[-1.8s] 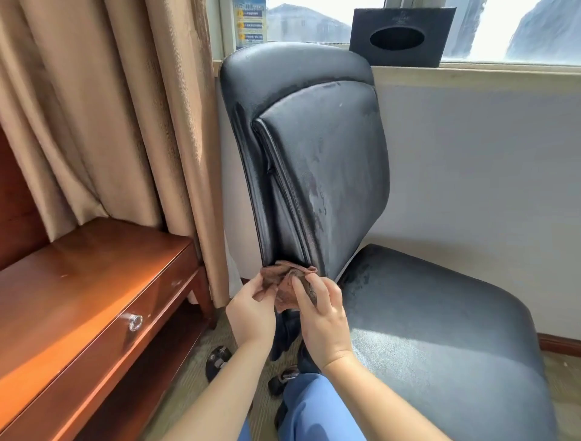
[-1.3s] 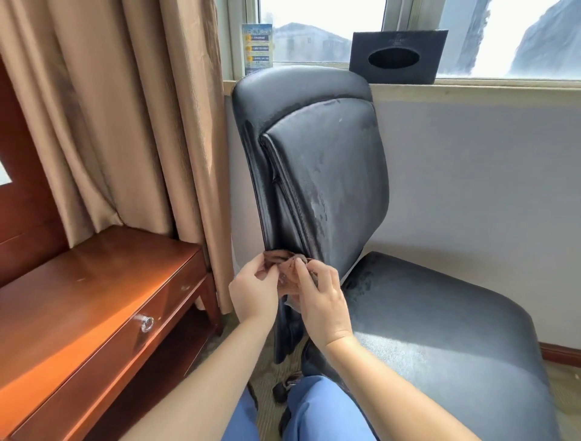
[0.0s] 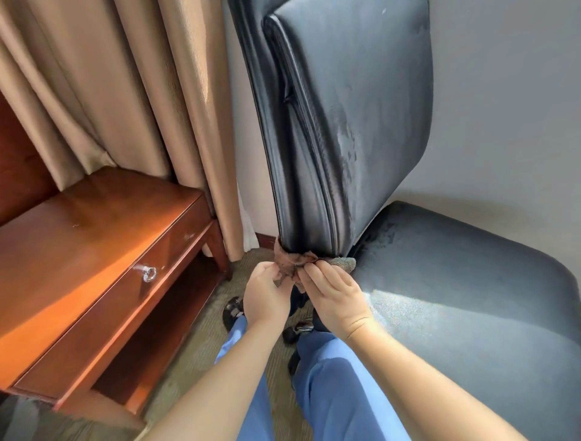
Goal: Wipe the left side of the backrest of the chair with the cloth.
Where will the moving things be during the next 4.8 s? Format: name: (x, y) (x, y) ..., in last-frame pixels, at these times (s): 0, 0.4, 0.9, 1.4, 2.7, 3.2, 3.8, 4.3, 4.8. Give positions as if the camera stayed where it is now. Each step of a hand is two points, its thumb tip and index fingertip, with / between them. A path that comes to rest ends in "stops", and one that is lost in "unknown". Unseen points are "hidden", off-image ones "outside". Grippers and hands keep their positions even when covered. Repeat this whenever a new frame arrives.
brown cleaning cloth: (294, 264) (301, 299) (314, 326) (298, 322) (418, 329) (488, 252) (446, 312) (430, 301) (432, 299)
left hand: (287, 271)/(287, 272) (290, 292)/(292, 291) (282, 286)/(281, 304) (268, 267)/(270, 278) (397, 262)/(406, 267) (425, 214)/(431, 214) (390, 280)/(394, 290) (390, 265)/(388, 254) (379, 297)/(376, 298)
right hand: (314, 274)/(302, 263) (316, 305)/(308, 303) (335, 298)/(326, 294) (315, 313)/(319, 302) (513, 273)/(493, 272) outside/(573, 239) (516, 319)/(507, 327) (494, 298)/(497, 291) (489, 335)/(494, 334)

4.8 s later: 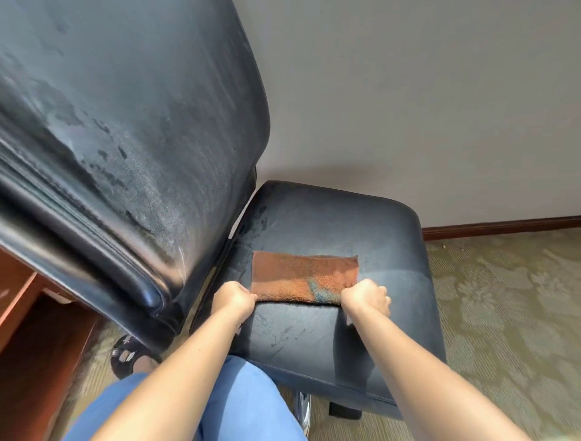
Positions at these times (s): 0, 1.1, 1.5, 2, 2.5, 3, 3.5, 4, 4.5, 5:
brown cleaning cloth: (304, 278) (272, 278) (252, 302) (160, 344) outside outside (119, 262) (128, 293) outside outside
left hand: (255, 294)/(250, 297) (257, 291)/(245, 279) (236, 319)/(238, 288) (138, 357)/(132, 354) outside outside (94, 274)/(71, 272) (92, 295)/(79, 293) outside outside
right hand: (356, 295)/(362, 291) (289, 281)/(298, 264) (277, 300)/(261, 282) (196, 309)/(191, 309) outside (47, 140)/(39, 96) (167, 260)/(153, 225) (175, 286)/(167, 251) outside outside

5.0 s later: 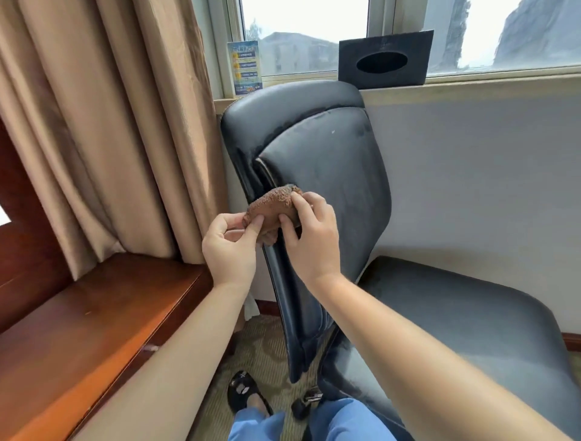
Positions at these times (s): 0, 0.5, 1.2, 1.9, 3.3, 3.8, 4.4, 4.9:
brown cleaning cloth: (272, 211) (296, 276) (289, 265) (278, 226) (299, 298) (301, 338) (306, 362) (300, 359)
left hand: (257, 216)/(249, 218) (281, 277)/(274, 281) (279, 268)/(269, 273) (266, 228)/(256, 231) (284, 290)/(278, 294) (293, 339)/(289, 340) (296, 366)/(288, 367) (291, 362)/(286, 362)
right hand: (288, 215)/(295, 195) (309, 283)/(318, 267) (308, 269)/(308, 253) (296, 229)/(297, 206) (319, 305)/(319, 290) (319, 360)/(316, 345) (323, 369)/(315, 356) (314, 364)/(309, 355)

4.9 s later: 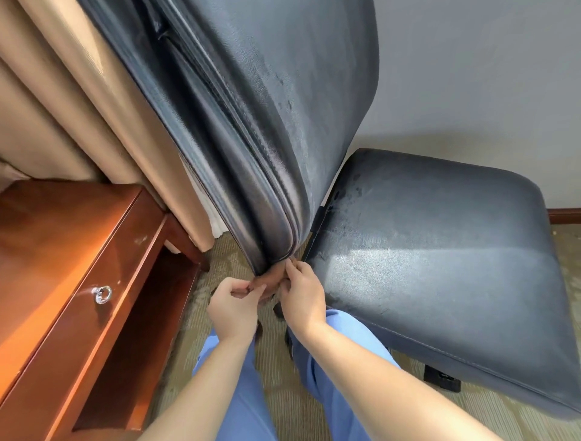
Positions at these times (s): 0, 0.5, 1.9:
brown cleaning cloth: (271, 280) (279, 280) (408, 245)
left hand: (261, 284)/(253, 288) (266, 283)/(258, 290) (384, 235)/(383, 225)
right hand: (288, 282)/(282, 274) (299, 282)/(292, 273) (448, 239)/(435, 229)

